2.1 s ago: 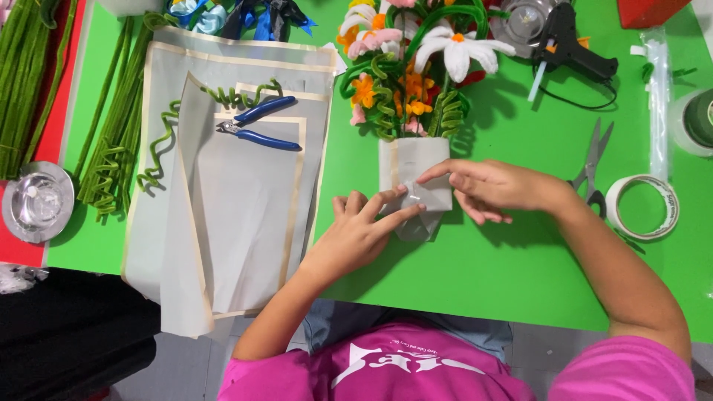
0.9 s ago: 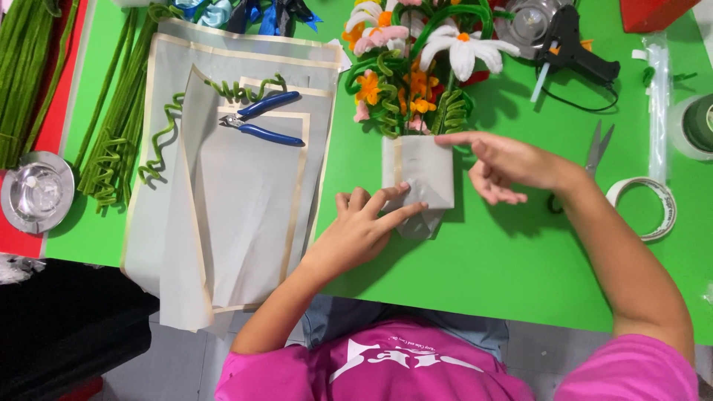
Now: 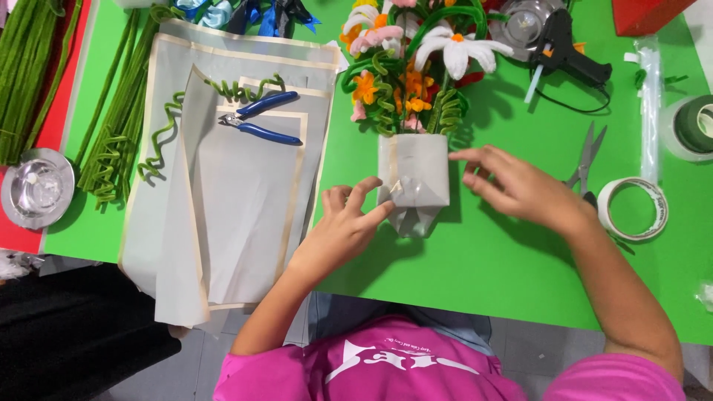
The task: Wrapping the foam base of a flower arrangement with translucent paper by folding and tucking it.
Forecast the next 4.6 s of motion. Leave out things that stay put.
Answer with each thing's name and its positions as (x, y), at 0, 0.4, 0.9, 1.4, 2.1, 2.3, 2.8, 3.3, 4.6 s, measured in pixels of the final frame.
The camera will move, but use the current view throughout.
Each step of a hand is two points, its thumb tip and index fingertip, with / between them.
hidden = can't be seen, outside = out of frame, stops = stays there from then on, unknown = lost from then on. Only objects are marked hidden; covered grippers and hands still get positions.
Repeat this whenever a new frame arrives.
pipe-cleaner flower arrangement with paper-wrapped foam base: (413, 147) (410, 144) (414, 113) (411, 118) (412, 119) (412, 119) (411, 119) (417, 134) (415, 131)
left hand: (364, 218)/(391, 205) (363, 214)/(379, 202) (379, 196)/(379, 187) (377, 193)/(388, 189) (379, 193)/(391, 193) (371, 192)/(397, 189) (369, 191)/(398, 186) (386, 207)/(399, 200) (409, 195)/(395, 158)
right hand: (470, 186)/(458, 160) (453, 205)/(463, 191) (455, 193)/(448, 179) (444, 195)/(436, 188) (443, 191)/(434, 191) (441, 192)/(438, 182) (442, 188)/(432, 191) (437, 197)/(432, 188) (429, 194)/(427, 184)

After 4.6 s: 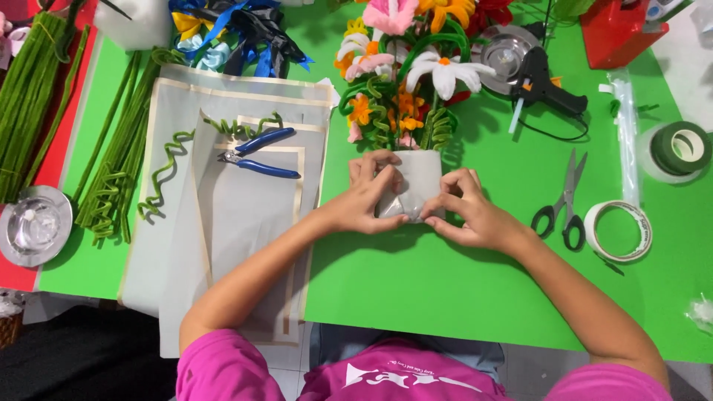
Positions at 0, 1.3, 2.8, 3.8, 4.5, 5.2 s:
right hand: (426, 223)/(424, 213) (663, 13)/(670, 21) (652, 46)/(658, 52) (636, 59)/(647, 57) (575, 95)/(556, 76) (444, 214)/(423, 214)

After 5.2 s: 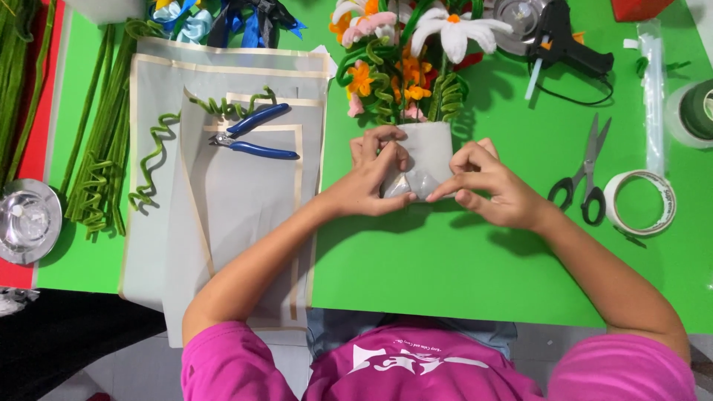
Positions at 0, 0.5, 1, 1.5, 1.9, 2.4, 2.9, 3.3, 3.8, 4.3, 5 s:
right hand: (455, 197)/(431, 197) (455, 206)/(448, 211) (438, 216)/(438, 217) (449, 202)/(451, 193) (436, 195)/(440, 192) (429, 205)/(433, 197) (432, 210)/(430, 194) (436, 214)/(431, 203) (436, 221)/(437, 208) (442, 216)/(430, 202) (441, 201)/(420, 171)

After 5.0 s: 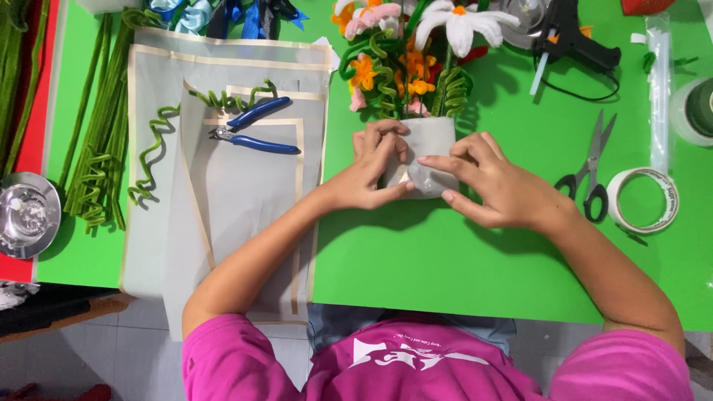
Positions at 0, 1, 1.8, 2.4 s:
left hand: (414, 188)/(402, 158) (358, 115)/(373, 113) (159, 251)/(144, 220) (211, 340)/(172, 305)
right hand: (446, 196)/(426, 166) (444, 210)/(432, 175) (520, 239)/(520, 189) (482, 254)/(468, 228)

